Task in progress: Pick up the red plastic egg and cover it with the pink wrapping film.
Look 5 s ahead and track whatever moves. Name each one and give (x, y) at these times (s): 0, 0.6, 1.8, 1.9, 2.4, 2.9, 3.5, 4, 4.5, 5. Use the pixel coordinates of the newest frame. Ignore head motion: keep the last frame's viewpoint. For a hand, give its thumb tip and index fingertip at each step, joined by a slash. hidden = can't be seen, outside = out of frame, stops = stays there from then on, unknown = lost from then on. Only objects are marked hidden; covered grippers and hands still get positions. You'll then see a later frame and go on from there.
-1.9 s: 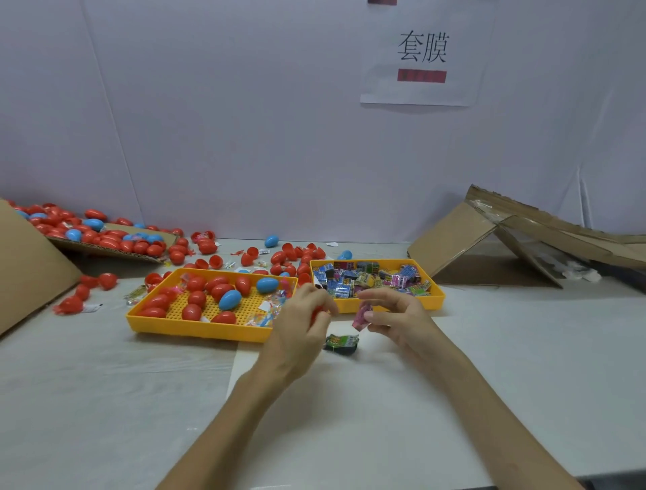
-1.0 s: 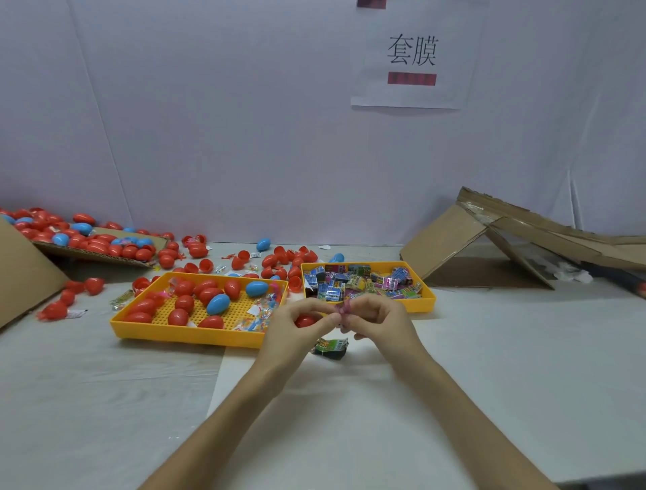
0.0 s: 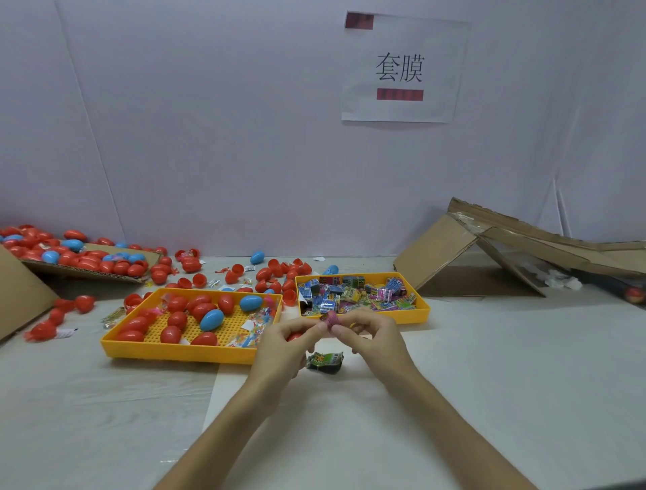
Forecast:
red plastic egg: (295, 338) (305, 352) (290, 339) (291, 339) (295, 332) (303, 307) (314, 320) (319, 334) (320, 327) (325, 319)
pink wrapping film: (331, 321) (332, 325) (323, 335) (322, 334) (329, 324) (331, 315) (326, 317) (330, 330) (328, 327) (334, 321)
left hand: (325, 320)/(332, 327) (325, 322)/(332, 316) (316, 327)/(320, 334) (320, 328)/(321, 337) (299, 324)/(314, 305) (305, 307)/(304, 286) (312, 306)/(317, 309) (322, 314)/(326, 322) (324, 316)/(328, 321) (323, 317)/(336, 313)
right hand: (331, 327)/(328, 322) (333, 326)/(328, 327) (328, 333)/(321, 334) (328, 333)/(323, 332) (337, 321)/(329, 317) (345, 323)/(333, 311) (341, 326)/(331, 309) (331, 329)/(343, 320) (325, 329)/(327, 316) (334, 321)/(333, 306)

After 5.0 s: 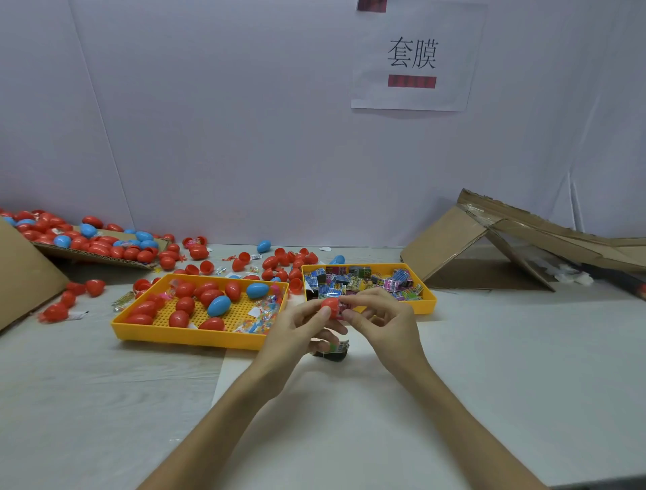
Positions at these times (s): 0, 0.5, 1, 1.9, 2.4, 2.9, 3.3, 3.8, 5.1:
red plastic egg: (331, 307) (330, 307) (329, 310) (327, 312) (331, 314) (329, 314) (326, 313) (319, 315) (328, 318)
pink wrapping film: (340, 309) (339, 308) (338, 310) (334, 316) (338, 315) (338, 314) (335, 316) (329, 316) (335, 317)
left hand: (329, 305)/(343, 302) (331, 305)/(333, 295) (331, 312)/(336, 291) (328, 310)/(331, 293) (330, 314)/(333, 297) (336, 315)/(335, 300) (331, 313)/(331, 298) (321, 316)/(324, 303) (334, 321)/(338, 303)
right hand: (340, 309)/(340, 294) (338, 313)/(342, 305) (343, 309)/(341, 302) (340, 315)/(340, 311) (344, 316)/(342, 315) (343, 311)/(345, 308) (339, 316)/(339, 311) (340, 319)/(338, 317) (338, 315)/(340, 311)

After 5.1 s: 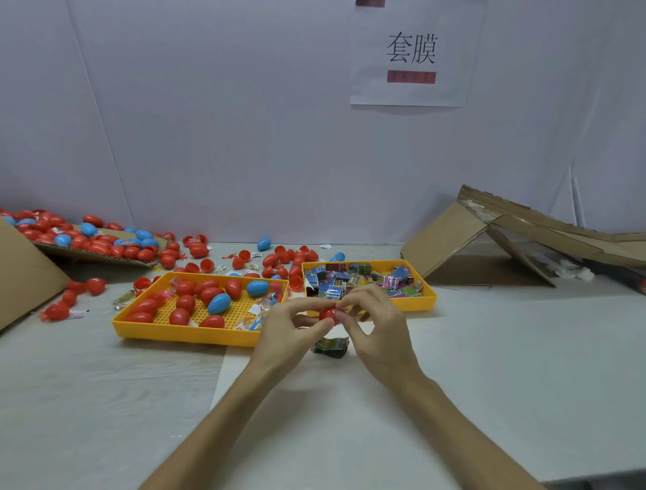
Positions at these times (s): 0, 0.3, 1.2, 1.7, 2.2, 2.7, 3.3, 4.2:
red plastic egg: (328, 315) (325, 306) (332, 302) (332, 300) (333, 302) stops
pink wrapping film: (335, 314) (333, 302) (330, 289) (330, 289) (331, 289) (331, 290) stops
left hand: (334, 318)/(338, 300) (330, 309)/(328, 295) (328, 303)/(331, 292) (326, 290)/(344, 286) (327, 292)/(348, 291) (328, 288)/(353, 292) (323, 288)/(356, 291) (333, 295)/(356, 299)
right hand: (338, 311)/(340, 307) (336, 314)/(338, 303) (342, 308)/(347, 291) (339, 308)/(345, 282) (342, 307)/(344, 292) (338, 310)/(341, 287) (340, 310)/(346, 288) (341, 311)/(339, 292)

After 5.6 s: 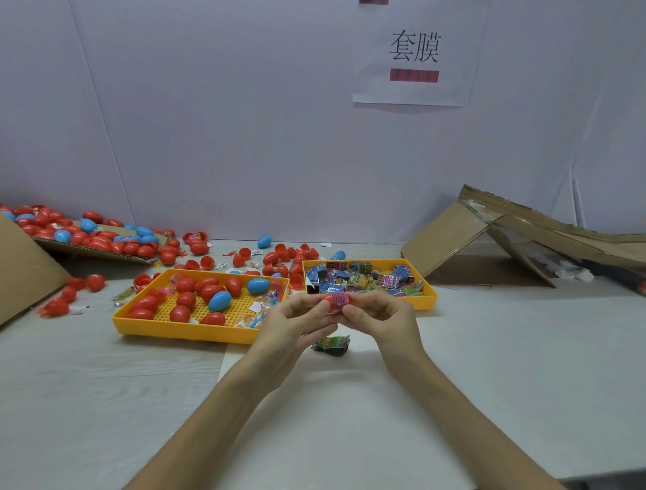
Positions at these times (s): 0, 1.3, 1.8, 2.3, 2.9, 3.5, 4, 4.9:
red plastic egg: (332, 302) (332, 305) (332, 307) (333, 308) (334, 305) (332, 309) (334, 314) (501, 206)
pink wrapping film: (339, 300) (339, 300) (340, 305) (341, 306) (337, 303) (335, 308) (337, 314) (501, 205)
left hand: (328, 302)/(333, 299) (336, 309)/(338, 286) (336, 311)/(339, 288) (335, 307)/(341, 288) (327, 299)/(336, 287) (324, 302)/(333, 293) (327, 303)/(336, 299) (244, 306)/(239, 289)
right hand: (344, 308)/(343, 296) (347, 303)/(346, 294) (346, 307)/(345, 308) (348, 304)/(345, 306) (341, 310)/(346, 301) (339, 315)/(348, 305) (334, 319)/(339, 297) (431, 235)/(419, 233)

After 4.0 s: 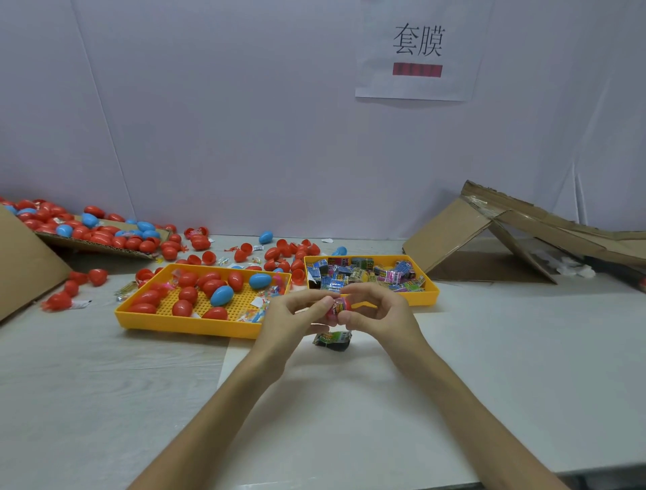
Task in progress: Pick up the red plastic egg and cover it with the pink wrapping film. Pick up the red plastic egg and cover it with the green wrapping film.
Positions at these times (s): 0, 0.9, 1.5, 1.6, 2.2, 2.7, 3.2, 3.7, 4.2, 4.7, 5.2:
red plastic egg: (336, 308) (505, 202) hidden hidden hidden hidden hidden hidden hidden hidden hidden
pink wrapping film: (339, 308) (505, 201) hidden hidden hidden hidden hidden hidden hidden hidden hidden
red plastic egg: (215, 314) hidden hidden hidden hidden (300, 325) (308, 313) (302, 307) (306, 311) stops
green wrapping film: (333, 337) (333, 337) (325, 336) (326, 336) (332, 340) (349, 315) (342, 305) (338, 299) (343, 308) stops
left hand: (330, 298)/(338, 294) (246, 301)/(241, 283) (294, 286)/(303, 279) (318, 318)/(323, 297) (328, 339)/(328, 316) (336, 338)/(328, 308) (339, 311)/(341, 314) (330, 297)/(334, 303) (334, 303)/(333, 308) (334, 299)/(333, 310) (336, 312)/(335, 305)
right hand: (337, 313)/(341, 291) (434, 230)/(422, 228) (351, 336)/(332, 333) (354, 335)/(335, 332) (350, 347)/(346, 342) (354, 313)/(356, 307) (347, 311)/(352, 300) (356, 312)/(343, 294) (344, 300)/(345, 303) (345, 300)/(338, 313) (343, 308)/(335, 317)

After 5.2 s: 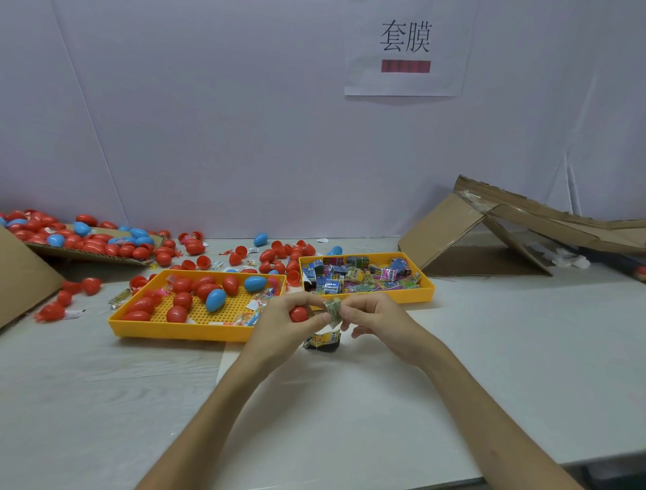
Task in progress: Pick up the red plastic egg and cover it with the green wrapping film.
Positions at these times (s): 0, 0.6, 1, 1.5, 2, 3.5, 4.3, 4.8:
red plastic egg: (299, 314) (295, 315) (300, 318) (296, 301) (310, 289) (323, 309) stops
green wrapping film: (333, 311) (326, 314) (333, 310) (336, 286) (334, 288) (337, 311) stops
left hand: (331, 312)/(330, 306) (323, 311)/(314, 316) (328, 313)/(321, 320) (299, 288)/(316, 281) (309, 288)/(306, 273) (329, 317)/(329, 298) stops
right hand: (338, 308)/(330, 318) (333, 307)/(329, 312) (337, 307)/(331, 311) (348, 301)/(339, 280) (347, 300)/(338, 283) (337, 300)/(336, 298) stops

